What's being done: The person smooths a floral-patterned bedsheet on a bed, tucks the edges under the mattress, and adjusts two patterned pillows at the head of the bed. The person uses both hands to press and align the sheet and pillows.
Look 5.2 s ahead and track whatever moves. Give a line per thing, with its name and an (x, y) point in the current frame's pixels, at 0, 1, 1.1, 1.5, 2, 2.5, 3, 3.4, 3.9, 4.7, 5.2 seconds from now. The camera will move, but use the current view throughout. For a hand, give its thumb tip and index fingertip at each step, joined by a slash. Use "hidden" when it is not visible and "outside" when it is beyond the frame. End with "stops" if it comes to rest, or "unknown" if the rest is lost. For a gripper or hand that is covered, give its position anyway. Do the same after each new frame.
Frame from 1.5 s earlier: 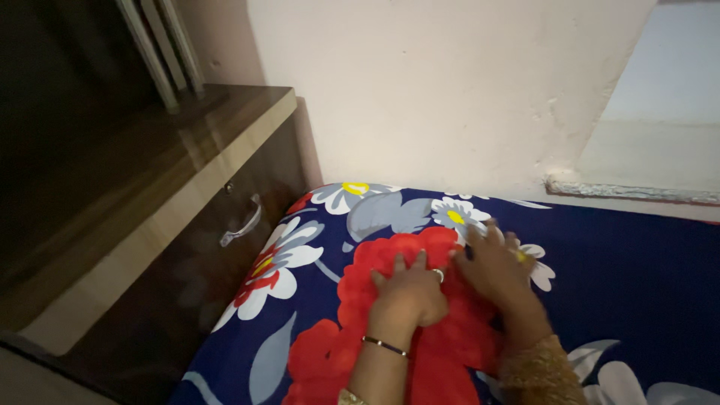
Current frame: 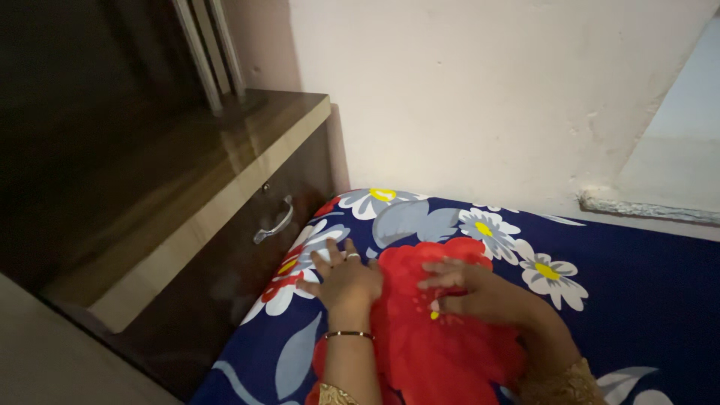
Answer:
navy floral bedsheet: (495, 321) (498, 317) (499, 316) (493, 317) (490, 317) (496, 321) (490, 316) (498, 320) (502, 329) (525, 330) (530, 328)
left hand: (372, 264)/(346, 241) (453, 273)/(439, 251) (443, 269)/(430, 245) (414, 266)/(391, 240) (472, 305)/(463, 264) (450, 290)/(427, 252) (461, 292)/(455, 259) (447, 289)/(420, 242) (517, 346)/(495, 298) (543, 331)/(533, 294) (554, 277)/(545, 249)
right hand: (442, 310)/(420, 291) (459, 281)/(462, 249) (459, 275)/(460, 241) (461, 303)/(470, 298) (471, 279)/(474, 249) (475, 291)/(490, 262) (487, 265)/(487, 248) (474, 294)/(479, 269) (473, 256)/(480, 237) (565, 342)/(571, 294) (569, 258)/(582, 236)

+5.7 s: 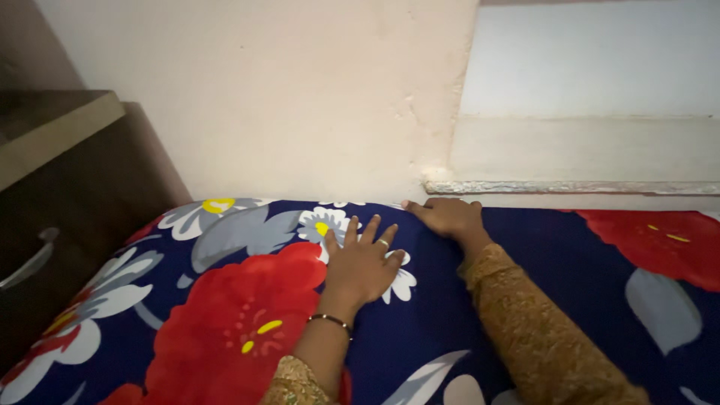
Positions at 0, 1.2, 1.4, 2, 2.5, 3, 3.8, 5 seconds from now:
navy floral bedsheet: (377, 313) (429, 318) (431, 309) (465, 311) (477, 322) (455, 304) (459, 303) (374, 345)
left hand: (401, 255)/(391, 226) (483, 271)/(470, 236) (484, 247)/(467, 217) (475, 237)/(462, 209) (562, 277)/(531, 241) (576, 289)/(551, 252) (511, 315)/(495, 269) (402, 329)/(404, 303)
right hand: (404, 206)/(426, 212) (482, 235)/(499, 211) (497, 221)/(511, 207) (528, 308)/(529, 253) (530, 273)/(530, 235) (581, 199)/(584, 191) (575, 268)/(590, 229) outside/(422, 394)

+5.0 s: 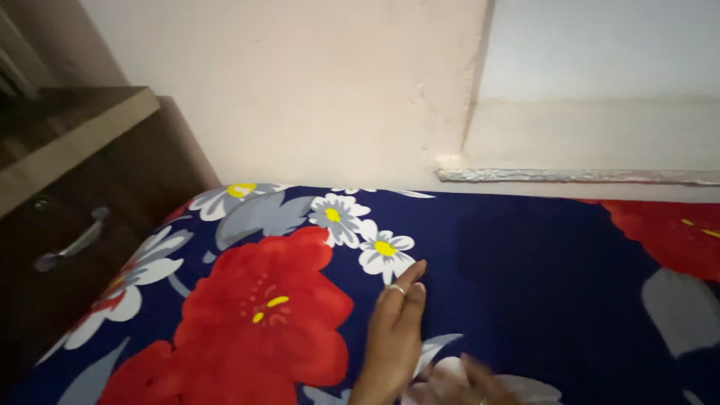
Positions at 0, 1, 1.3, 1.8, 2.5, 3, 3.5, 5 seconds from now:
navy floral bedsheet: (394, 304) (393, 307) (395, 317) (398, 318) (399, 335) (384, 350) (360, 360) outside
left hand: (419, 289)/(422, 268) (465, 342)/(441, 294) (460, 342)/(439, 300) (461, 327)/(441, 277) (446, 304)/(435, 265) outside/(347, 376) outside/(306, 404) outside
right hand: outside/(437, 349) (458, 370)/(442, 303) (455, 363)/(444, 289) (550, 256)/(566, 219) (404, 353)/(432, 301) (445, 363)/(471, 322) outside/(443, 333) outside

